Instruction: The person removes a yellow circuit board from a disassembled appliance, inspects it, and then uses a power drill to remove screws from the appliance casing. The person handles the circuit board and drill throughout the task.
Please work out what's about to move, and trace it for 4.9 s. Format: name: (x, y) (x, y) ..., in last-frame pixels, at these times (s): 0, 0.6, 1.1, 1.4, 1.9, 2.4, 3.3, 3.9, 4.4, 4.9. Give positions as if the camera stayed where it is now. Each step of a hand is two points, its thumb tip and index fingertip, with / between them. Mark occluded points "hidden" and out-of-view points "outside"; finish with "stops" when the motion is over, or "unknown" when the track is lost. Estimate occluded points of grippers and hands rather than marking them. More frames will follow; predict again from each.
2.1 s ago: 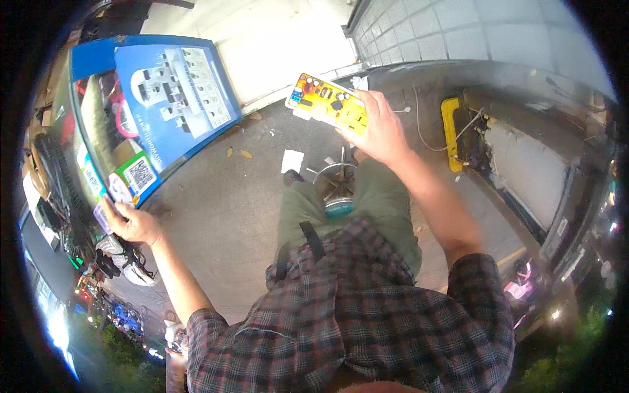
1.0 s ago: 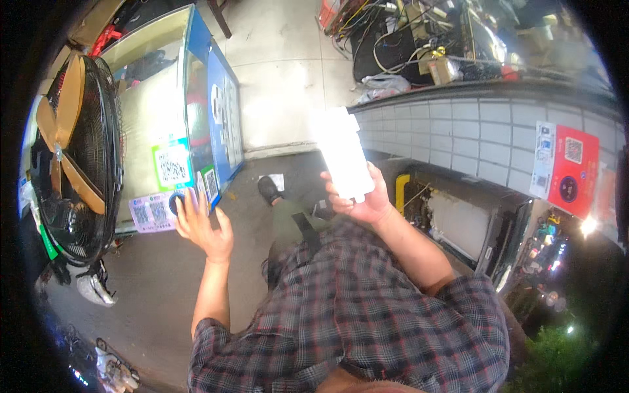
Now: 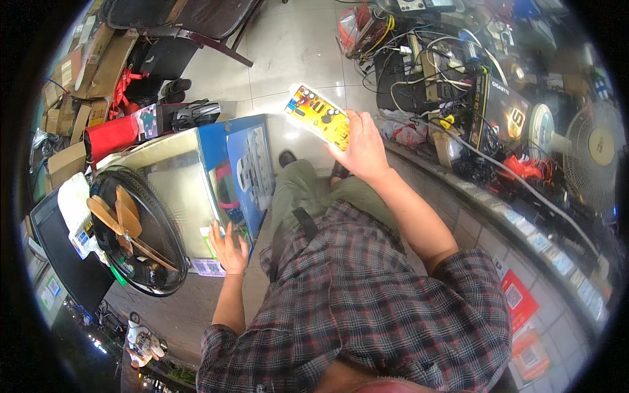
yellow circuit board in white housing: (319, 117) (278, 50) outside outside outside outside outside outside outside outside
yellow-green cordless drill: hidden outside outside outside outside outside outside outside (369, 2) (352, 16)
left hand: (238, 238)/(229, 223) (236, 80)/(231, 71) (274, 1)/outside outside outside outside outside outside outside outside
right hand: (331, 144)/(348, 111) (305, 81)/(315, 40) (315, 24)/outside outside outside outside outside outside outside/(373, 0) (336, 45)/(327, 59)

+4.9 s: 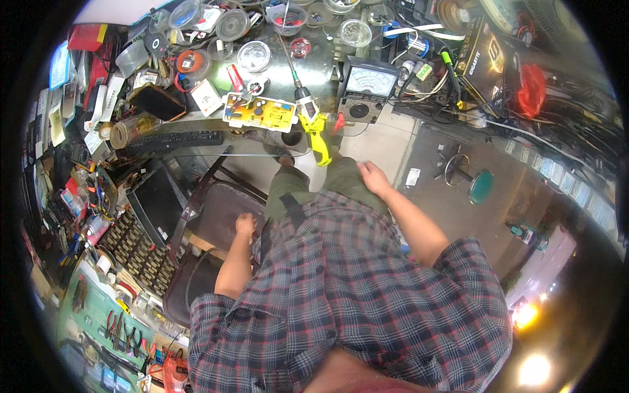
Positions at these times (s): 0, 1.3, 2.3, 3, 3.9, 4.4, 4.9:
yellow-green cordless drill: (313, 128) (277, 120) (357, 174) (400, 226) (386, 224) (386, 214) (397, 190)
left hand: (252, 212)/(253, 212) (305, 123)/(303, 126) (373, 208)/(378, 188) (457, 218)/(454, 209) (436, 159)/(433, 161) (349, 150)/(351, 157) (308, 153)/(321, 156)
right hand: (358, 165)/(361, 169) (366, 221)/(365, 221) (393, 225)/(398, 212) (417, 242)/(425, 236) (404, 243)/(399, 229) (407, 232)/(404, 215) (434, 193)/(424, 191)

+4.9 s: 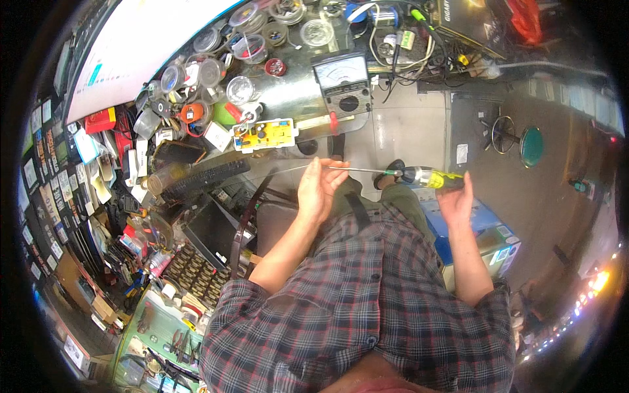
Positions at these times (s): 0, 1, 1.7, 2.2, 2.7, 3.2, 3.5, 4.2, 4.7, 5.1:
yellow-green cordless drill: (432, 179) (321, 58) (278, 48) (376, 108) (518, 181) (508, 220) (503, 233) (541, 211) (551, 210) (561, 185)
left hand: (314, 161)/(329, 160) (300, 239)/(304, 239) (300, 224)/(304, 224) (285, 121)/(261, 104) (327, 120)/(329, 115) (447, 133)/(446, 136) (480, 145)/(477, 149) (509, 123)/(506, 124) (525, 131)/(523, 134) (529, 118)/(529, 121)
right hand: (465, 172)/(455, 173) (296, 45)/(301, 12) (250, 54)/(246, 29) (422, 132)/(408, 38) (544, 211)/(543, 161) (514, 220)/(514, 214) (508, 232)/(508, 228) (545, 217)/(542, 208) (553, 207)/(551, 205) (559, 179)/(561, 178)

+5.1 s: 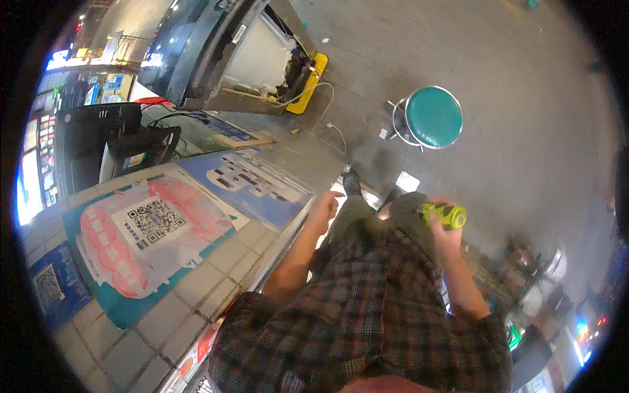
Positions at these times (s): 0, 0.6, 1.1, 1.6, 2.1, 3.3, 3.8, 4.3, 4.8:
yellow-green cordless drill: (443, 214) (449, 161) (407, 115) (392, 98) (381, 59) outside outside outside outside
white rectangular plastic cover: outside outside outside (277, 3) (299, 15) stops
left hand: (334, 200)/(341, 199) (320, 51)/(312, 55) outside outside (316, 65)/(323, 71) (323, 29)/(324, 41) (294, 15)/(295, 27) (298, 11)/(300, 23) outside
right hand: (430, 216)/(437, 204) (437, 165)/(441, 155) (397, 122)/(400, 109) (384, 103)/(386, 91) (372, 65)/(375, 50) outside outside outside outside

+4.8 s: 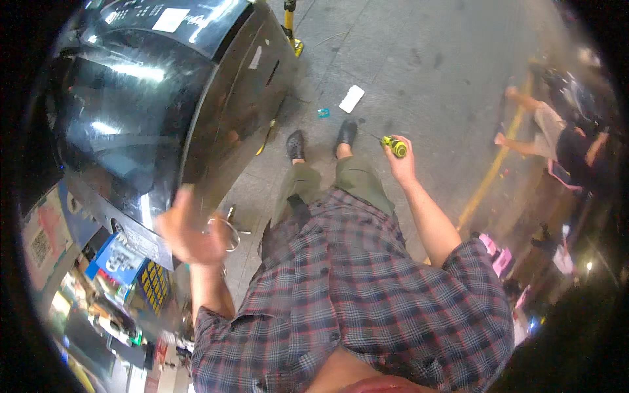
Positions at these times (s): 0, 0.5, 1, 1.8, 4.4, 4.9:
yellow-green cordless drill: (395, 146) (416, 141) (407, 132) (415, 151) (362, 101) (357, 139)
left hand: (220, 201)/(196, 184) (342, 154)/(356, 142) (224, 233)/(218, 213) (95, 177)/(87, 169) unknown
right hand: (390, 148)/(398, 138) (410, 144)/(412, 134) (403, 138)/(405, 125) (410, 155)/(413, 144) (361, 108)/(361, 97) (358, 146)/(357, 134)

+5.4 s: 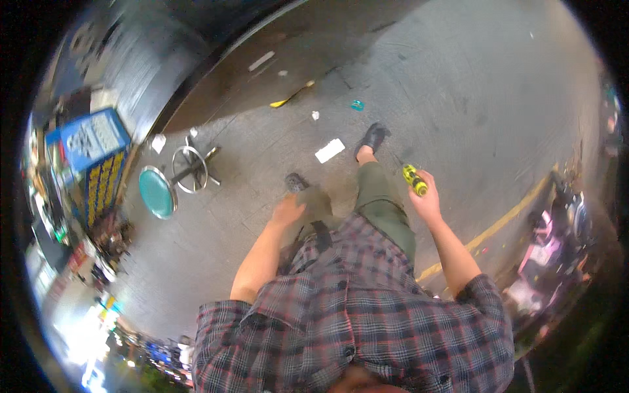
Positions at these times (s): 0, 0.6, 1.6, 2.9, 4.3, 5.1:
yellow-green cordless drill: (415, 180) (304, 206) (194, 226) (162, 193) (159, 236) (158, 235)
white rectangular plastic cover: (330, 150) (330, 150) (330, 150) (330, 150) (296, 138) (324, 129)
left hand: (302, 204)/(294, 194) (273, 285)/(277, 287) (190, 222)/(212, 222) (164, 189)/(162, 195) (161, 231)/(160, 232) (159, 231)/(160, 229)
right hand: (409, 190)/(416, 175) (307, 218)/(304, 199) (204, 240)/(191, 225) (236, 165)/(238, 156) (253, 138)/(248, 134) (266, 128)/(275, 125)

